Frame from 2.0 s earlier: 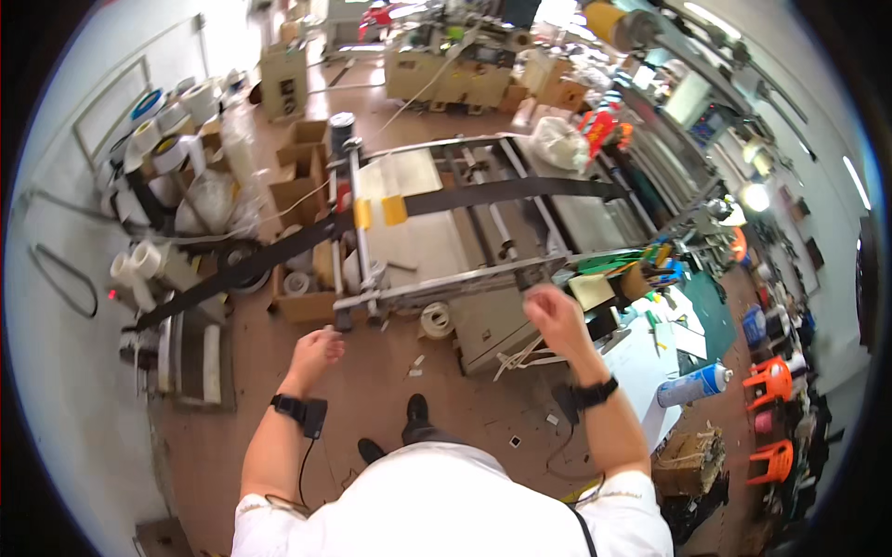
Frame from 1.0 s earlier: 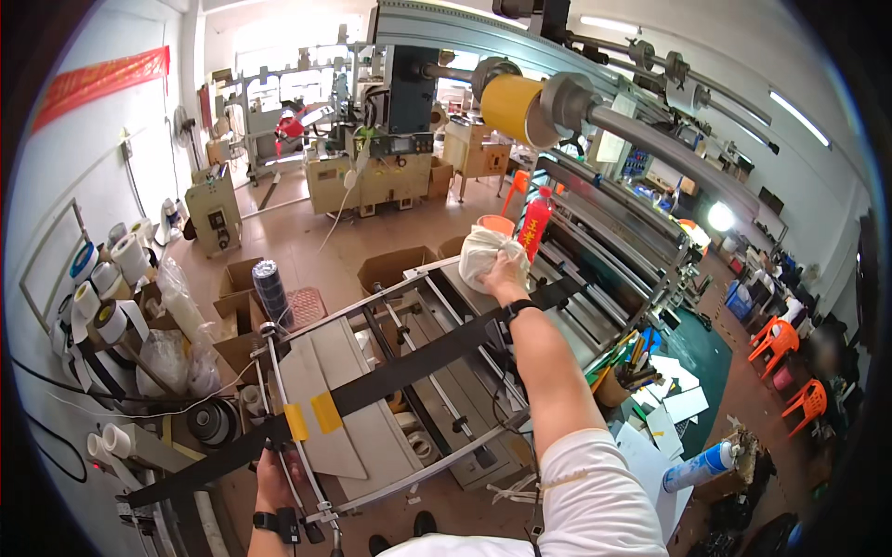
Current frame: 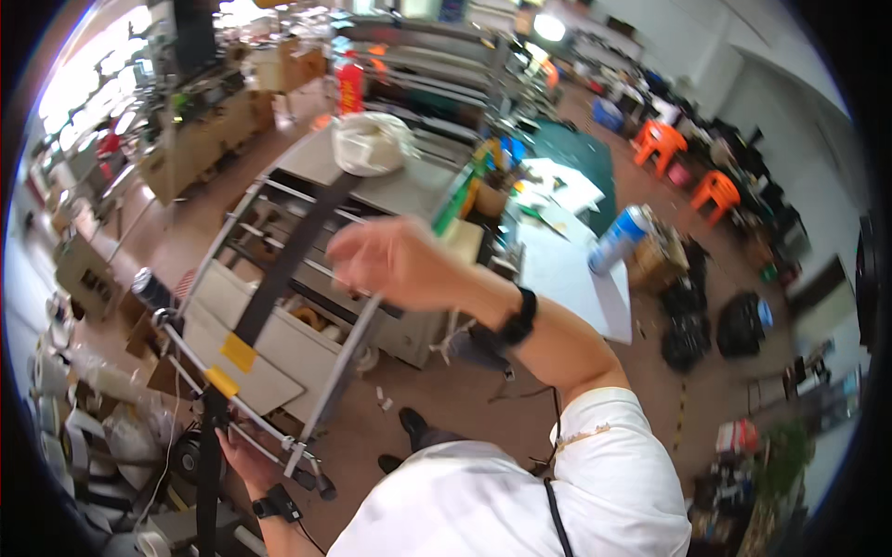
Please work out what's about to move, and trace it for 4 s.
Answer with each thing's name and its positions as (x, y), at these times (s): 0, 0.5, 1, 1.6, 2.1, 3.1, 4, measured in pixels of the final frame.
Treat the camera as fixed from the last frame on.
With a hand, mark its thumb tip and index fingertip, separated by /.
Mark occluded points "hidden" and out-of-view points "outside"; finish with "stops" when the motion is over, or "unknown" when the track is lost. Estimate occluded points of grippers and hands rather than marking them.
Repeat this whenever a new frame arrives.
left hand: (228, 431)/(243, 428) (381, 496)/(379, 500) (501, 431)/(494, 431) (551, 395)/(543, 400) (574, 329)/(566, 335) (569, 235)/(564, 241) (595, 160)/(593, 164)
right hand: (344, 283)/(339, 255) (535, 470)/(535, 471) (685, 377)/(680, 384) (716, 355)/(713, 364) (656, 364)/(655, 369) (713, 204)/(706, 199) (647, 159)/(644, 163)

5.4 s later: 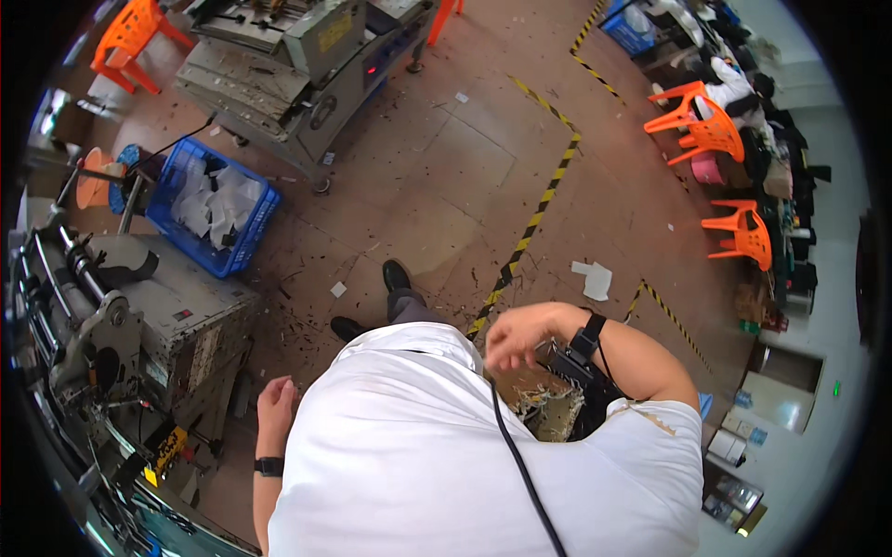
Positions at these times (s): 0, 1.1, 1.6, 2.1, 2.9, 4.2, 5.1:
left hand: (290, 385)/(291, 380) (401, 326)/(413, 303) (333, 311)/(327, 282) (233, 381)/(242, 377) (199, 440)/(197, 444) (223, 453)/(222, 456) (227, 459)/(219, 449)
right hand: (487, 371)/(501, 372) (323, 349)/(324, 349) (505, 285)/(517, 275) (324, 134)/(328, 135) (142, 193)/(148, 188) unknown

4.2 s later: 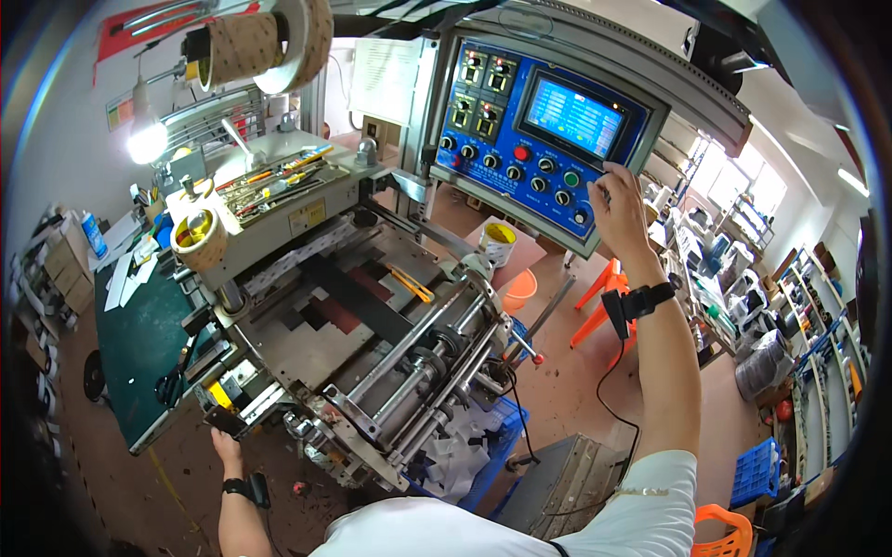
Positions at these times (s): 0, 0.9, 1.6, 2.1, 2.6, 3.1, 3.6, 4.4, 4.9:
left hand: (225, 425)/(222, 417) (219, 427)/(230, 422) (212, 433)/(216, 426) (214, 430)/(228, 420) (215, 416)/(223, 406) (210, 423)/(217, 421) (209, 417)/(217, 417) (207, 423)/(215, 417) (211, 424)/(217, 421)
right hand: (593, 188)/(599, 189) (608, 174)/(614, 175) (588, 155)/(595, 155) (595, 164)/(601, 165) (565, 230)/(571, 228) (497, 430)/(498, 435) (524, 367)/(528, 367) (578, 193)/(585, 194) (566, 263)/(569, 264)

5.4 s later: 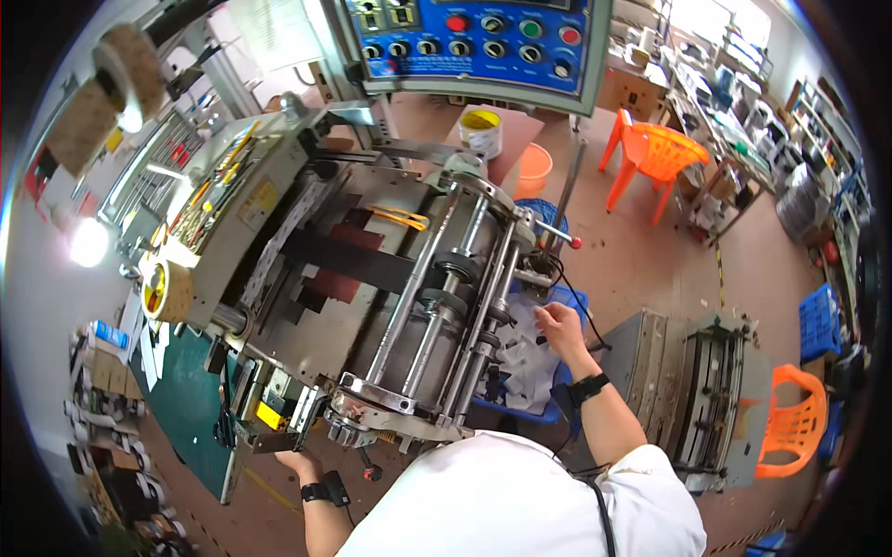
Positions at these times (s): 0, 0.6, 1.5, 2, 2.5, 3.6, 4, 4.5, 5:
left hand: (280, 432)/(285, 430) (282, 431)/(280, 427) (279, 431)/(279, 425) (287, 436)/(289, 431) (287, 439)/(291, 434) (311, 445)/(307, 439) (305, 444)/(301, 439) stops
right hand: (539, 306)/(537, 313) (498, 344)/(504, 345) (464, 342)/(462, 329) (497, 345)/(499, 345) (528, 352)/(528, 350) (371, 214)/(352, 204) (349, 240)/(326, 233) stops

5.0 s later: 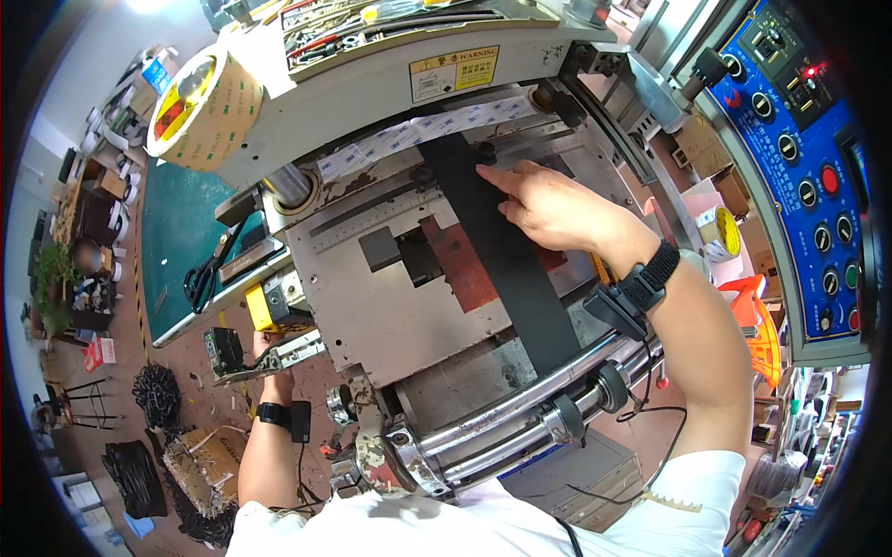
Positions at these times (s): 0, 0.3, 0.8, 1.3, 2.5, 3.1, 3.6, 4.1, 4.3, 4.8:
metal lever with small red knob: (661, 376) (661, 376) (661, 376) (661, 376) (661, 376) (661, 376) (661, 376) (659, 364) (657, 358) (657, 350)
metal lever with dark ball knob: (332, 444) (332, 444) (332, 444) (332, 444) (326, 465) (295, 452) (285, 448) stops
left hand: (278, 327)/(274, 320) (266, 330)/(275, 324) (280, 321)/(276, 313) (287, 323)/(281, 307) (338, 491)/(336, 470) (287, 476)/(305, 440) (286, 417)/(289, 368) (446, 289)/(461, 208) (451, 290)/(466, 206) (452, 292)/(469, 208)
right hand: (510, 208)/(486, 168) (513, 214)/(484, 175) (665, 383)/(659, 321) (645, 479)/(661, 437) (682, 291)/(683, 259) (553, 249)/(529, 207) (657, 295)/(643, 235) (650, 385)/(663, 365) (644, 373)/(654, 357) (656, 369)/(652, 361)

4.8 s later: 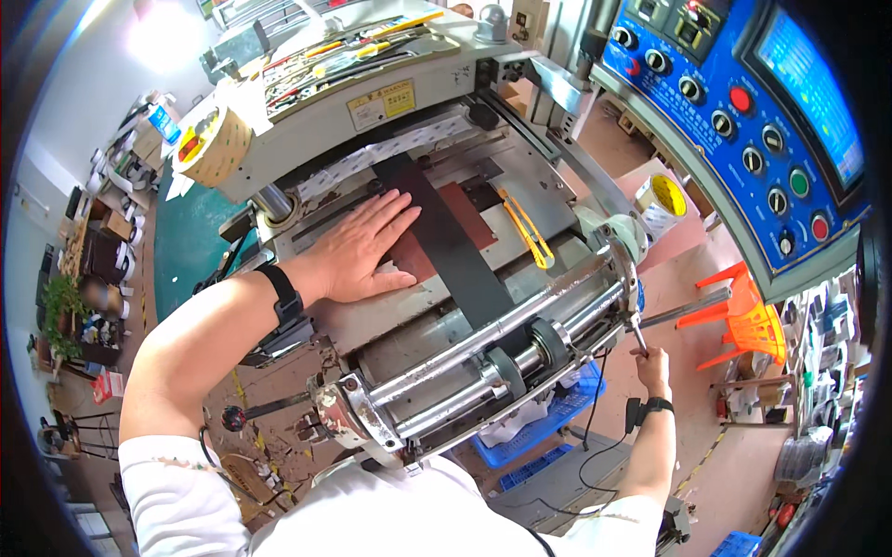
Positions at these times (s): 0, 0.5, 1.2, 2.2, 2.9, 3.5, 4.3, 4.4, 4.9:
metal lever with small red knob: (640, 338) (670, 338) (649, 312) hidden hidden hidden hidden hidden hidden
left hand: (409, 279)/(417, 208) (413, 280)/(421, 209) (408, 275)/(411, 206) (372, 202)/(371, 176) (384, 194)/(389, 179) (379, 197)/(382, 175) stops
right hand: (641, 357)/(636, 350) (691, 348)/(687, 336) (664, 287)/(662, 255) (444, 228)/(414, 201) stops

